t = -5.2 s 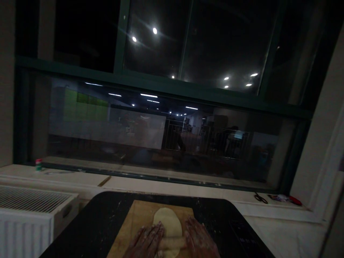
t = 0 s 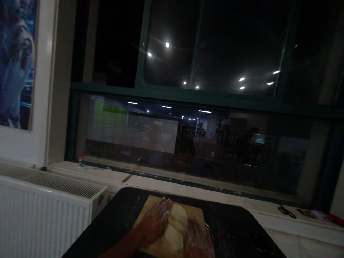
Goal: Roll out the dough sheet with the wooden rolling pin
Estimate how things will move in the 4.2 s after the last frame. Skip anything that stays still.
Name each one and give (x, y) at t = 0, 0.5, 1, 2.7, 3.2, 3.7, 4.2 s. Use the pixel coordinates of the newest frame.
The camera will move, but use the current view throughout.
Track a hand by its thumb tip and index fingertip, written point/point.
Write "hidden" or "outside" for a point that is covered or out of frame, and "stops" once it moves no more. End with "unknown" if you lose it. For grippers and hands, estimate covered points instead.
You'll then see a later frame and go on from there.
wooden rolling pin: (177, 225) (177, 224) (181, 217) (170, 247) outside (181, 232) (182, 232)
left hand: (167, 213)/(173, 204) (166, 215)/(173, 206) (174, 200)/(179, 193) (150, 246)/(154, 232) outside/(155, 243) (165, 222)/(166, 226) (166, 225)/(170, 216)

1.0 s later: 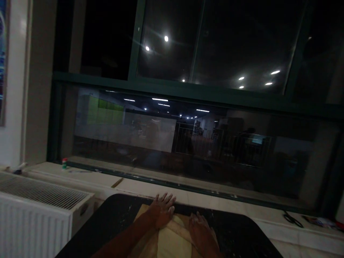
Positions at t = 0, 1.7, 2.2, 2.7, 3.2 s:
wooden rolling pin: (178, 229) outside outside (179, 253) (179, 251)
left hand: (171, 208)/(177, 200) outside/(146, 253) outside (159, 241)/(161, 246) (161, 244)/(166, 230)

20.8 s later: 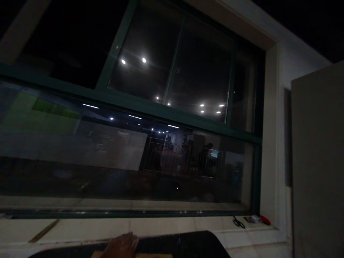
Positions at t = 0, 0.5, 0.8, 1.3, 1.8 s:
left hand: (128, 251)/(138, 246) outside outside outside outside/(123, 245)

